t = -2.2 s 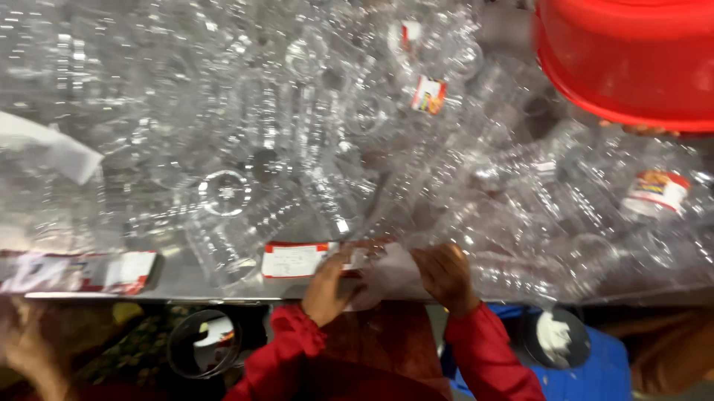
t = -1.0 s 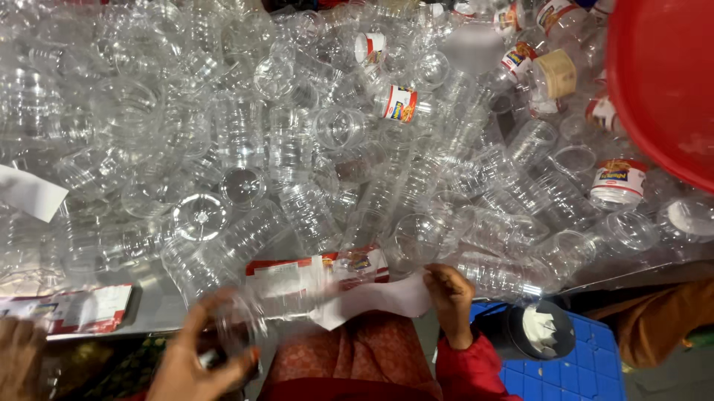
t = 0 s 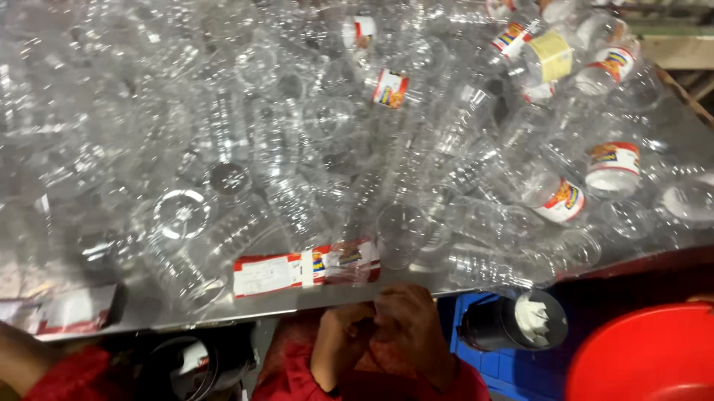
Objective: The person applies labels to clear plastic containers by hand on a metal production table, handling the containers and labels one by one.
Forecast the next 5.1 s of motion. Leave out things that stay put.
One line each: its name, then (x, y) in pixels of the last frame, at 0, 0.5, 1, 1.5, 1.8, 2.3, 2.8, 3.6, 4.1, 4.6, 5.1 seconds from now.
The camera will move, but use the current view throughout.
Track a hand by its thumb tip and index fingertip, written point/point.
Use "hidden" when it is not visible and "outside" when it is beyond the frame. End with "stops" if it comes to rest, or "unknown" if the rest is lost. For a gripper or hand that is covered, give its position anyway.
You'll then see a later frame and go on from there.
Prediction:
red and white Nibbles label: (377, 323) (381, 341) (340, 315) (363, 335) (365, 339) (357, 325) (359, 330) (364, 330) (378, 332) (362, 335) (374, 346)
small white backing paper scrap: hidden hidden hidden hidden hidden (385, 337) (382, 350) (393, 342) (400, 342) (574, 303) (540, 294)
left hand: (376, 324)/(376, 316) (380, 345)/(381, 335) (320, 326)/(309, 307) (365, 367)/(352, 307) (364, 371)/(356, 313) (366, 365)/(350, 317) (372, 369)/(355, 321) (379, 367)/(360, 321) (387, 368)/(369, 321) (338, 362)/(339, 315) (337, 355)/(352, 316)
right hand: (382, 319)/(383, 302) (392, 329)/(386, 322) (375, 355)/(368, 328) (377, 363)/(384, 343) (379, 364)/(381, 356) (383, 352)/(377, 343) (372, 366)/(379, 360) (389, 355)/(389, 354) (405, 347)/(398, 349) (575, 302)/(560, 304) (539, 301)/(540, 289)

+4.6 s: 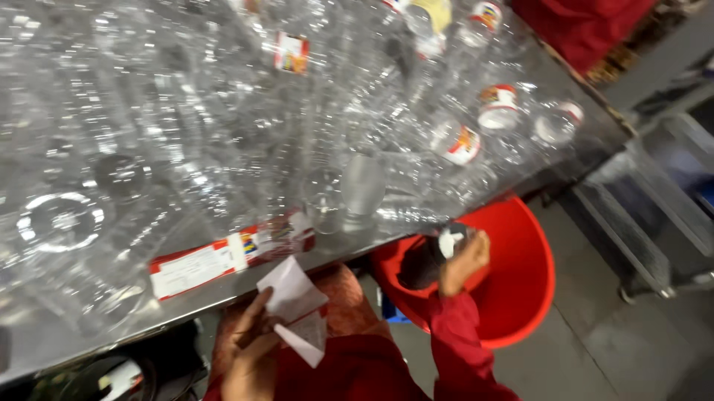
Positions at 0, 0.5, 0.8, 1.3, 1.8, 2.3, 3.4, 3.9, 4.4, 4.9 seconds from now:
red and white Nibbles label: (297, 309) (313, 313) (337, 340) (385, 315) (392, 285) (406, 273) (337, 382) (335, 383) (323, 379) (276, 321)
clear plastic jar: (284, 208) (284, 208) (284, 208) (284, 208) (280, 211) (296, 341) (319, 387) (316, 386) (315, 386) (298, 332)
small white backing paper scrap: (477, 235) (453, 236) hidden hidden hidden hidden hidden hidden hidden hidden
left hand: (276, 340)/(270, 295) (272, 333)/(282, 292) (295, 365)/(323, 333) (284, 285)/(287, 260) (271, 249)/(291, 237) (251, 302)/(257, 316) (297, 395)/(291, 347) (302, 400)/(291, 349) (297, 398)/(288, 355) (233, 348)/(246, 348)
right hand: (478, 234)/(467, 239) (453, 242)/(452, 231) (423, 260)/(413, 254) (376, 310)/(376, 310) (384, 264)/(381, 265) (401, 258)/(400, 263) (337, 356)/(344, 351) (331, 359)/(338, 355) (328, 355)/(335, 339) (338, 351)/(319, 314)

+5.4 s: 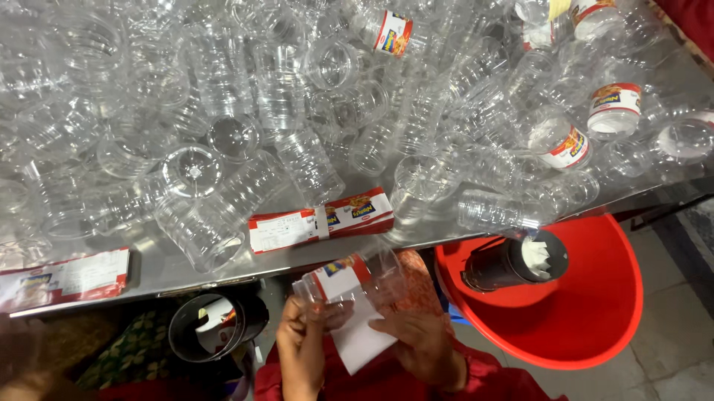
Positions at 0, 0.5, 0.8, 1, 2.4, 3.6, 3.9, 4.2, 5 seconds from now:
red and white Nibbles label: (350, 306) (354, 296) (356, 296) (382, 274) (502, 47) stops
clear plastic jar: (350, 285) (354, 294) (360, 294) (394, 272) (514, 45) stops
red and white Nibbles label: (320, 221) (320, 221) (320, 221) (320, 221) (320, 221) (320, 221) (320, 221) (320, 221) (341, 237)
left hand: (316, 303)/(325, 301) (337, 318)/(334, 306) (331, 315)/(328, 304) (306, 303)/(298, 283) (332, 248)/(321, 217) (343, 264)/(328, 232) (345, 253)/(329, 216) (345, 247)/(335, 206) (335, 257)/(333, 214)
right hand: (384, 345)/(377, 322) (373, 303)/(381, 285) (393, 301)/(400, 243) (424, 284)/(425, 230) (367, 234)/(358, 220) (491, 283)/(532, 268) (482, 268)/(485, 255) (369, 249)/(364, 226) (370, 243)/(368, 235)

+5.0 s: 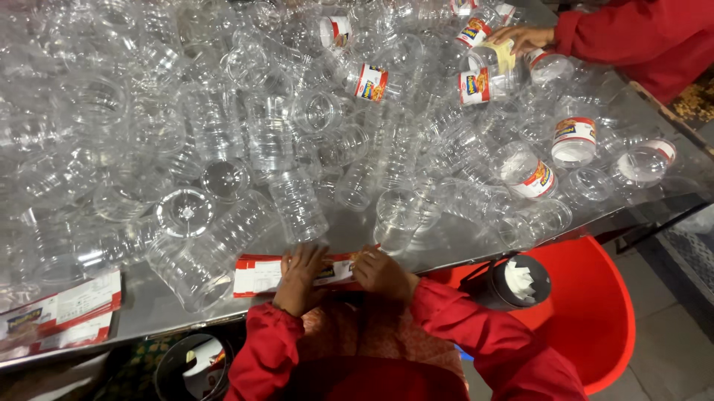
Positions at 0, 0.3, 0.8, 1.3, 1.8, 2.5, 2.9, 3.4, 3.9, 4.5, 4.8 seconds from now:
red and white Nibbles label: (332, 271) (344, 252) (364, 349) (372, 347) (365, 348) (369, 344) (368, 327) (344, 324) (350, 306) (368, 308) (368, 318)
small white backing paper scrap: hidden hidden hidden hidden hidden hidden hidden hidden hidden (382, 317) (479, 283)
left hand: (327, 290)/(324, 248) (325, 289)/(306, 245) (361, 348)/(361, 318) (375, 339)/(375, 335) (372, 347)/(375, 335) (377, 342)/(373, 335) (357, 332)/(357, 323) (340, 331)/(328, 290) (367, 340)/(348, 294) (377, 341)/(362, 299) (355, 337)/(350, 296)
right hand: (361, 275)/(359, 267) (408, 235)/(402, 227) (377, 337)/(371, 318) (372, 322)/(379, 309) (370, 345)/(365, 321) (383, 325)/(385, 326) (399, 316)/(395, 308) (373, 338)/(377, 312) (375, 340)/(370, 329) (393, 318)/(394, 328) (490, 272)/(486, 279)

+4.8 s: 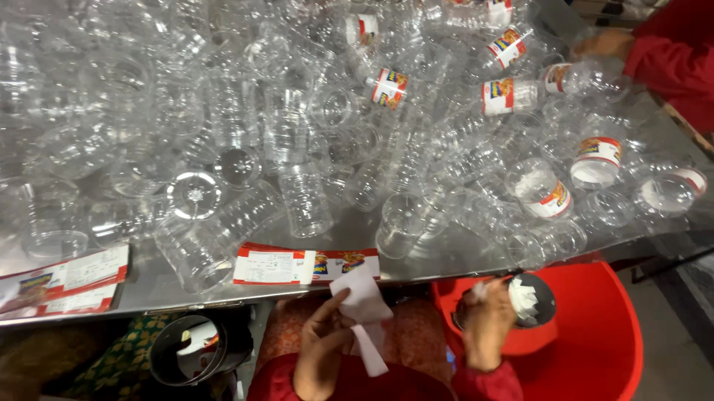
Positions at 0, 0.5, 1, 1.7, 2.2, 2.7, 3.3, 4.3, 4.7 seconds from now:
red and white Nibbles label: (364, 314) (365, 314) (364, 321) (423, 359) (425, 344) (438, 331) (435, 353) (380, 371) (374, 363)
clear plastic jar: (399, 226) (399, 226) (399, 226) (399, 226) (389, 234) (322, 269) (364, 364) (368, 372) (365, 372)
small white backing paper scrap: (480, 291) (524, 276) (519, 276) hidden hidden hidden hidden hidden hidden
left hand: (349, 332)/(348, 291) (325, 323)/(344, 284) (335, 339)/(356, 311) (360, 259)/(358, 246) (373, 236)/(368, 219) (333, 279)/(308, 248) (371, 374)/(340, 311) (360, 372)/(354, 323) (358, 369)/(351, 323)
right hand: (493, 281)/(488, 288) (522, 283)/(519, 273) (527, 272)/(527, 266) (426, 330)/(421, 335) (431, 328)/(429, 330) (446, 313)/(447, 321) (442, 331)/(443, 333) (387, 353)/(394, 352) (384, 348)/(396, 333)

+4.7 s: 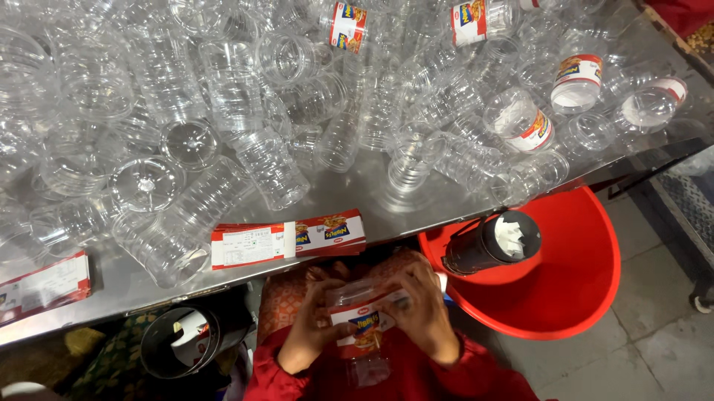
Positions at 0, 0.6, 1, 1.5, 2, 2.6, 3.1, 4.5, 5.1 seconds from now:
red and white Nibbles label: (368, 323) (335, 265) (339, 290) (347, 276) (340, 279) (551, 70) outside hidden hidden
clear plastic jar: (360, 332) (350, 281) (339, 263) (346, 274) (345, 276) (549, 83) outside hidden hidden
red and white Nibbles label: (288, 238) (288, 238) (288, 238) (288, 238) (288, 238) (288, 238) (288, 238) (294, 271) (315, 189)
left hand: (354, 330)/(343, 286) (306, 282)/(317, 277) (303, 279)/(313, 285) (324, 298)/(328, 300) (326, 297)/(324, 310) (307, 257)/(289, 236) (314, 254)/(297, 219) (311, 268)/(301, 228) (312, 267)/(294, 229)
right hand: (377, 307)/(388, 292) (374, 302)/(369, 286) (375, 352)/(365, 319) (365, 289)/(365, 272) (373, 278)/(386, 232) (583, 112)/(560, 100) (355, 235)/(349, 220) (347, 244)/(346, 240) (408, 177)/(403, 171)

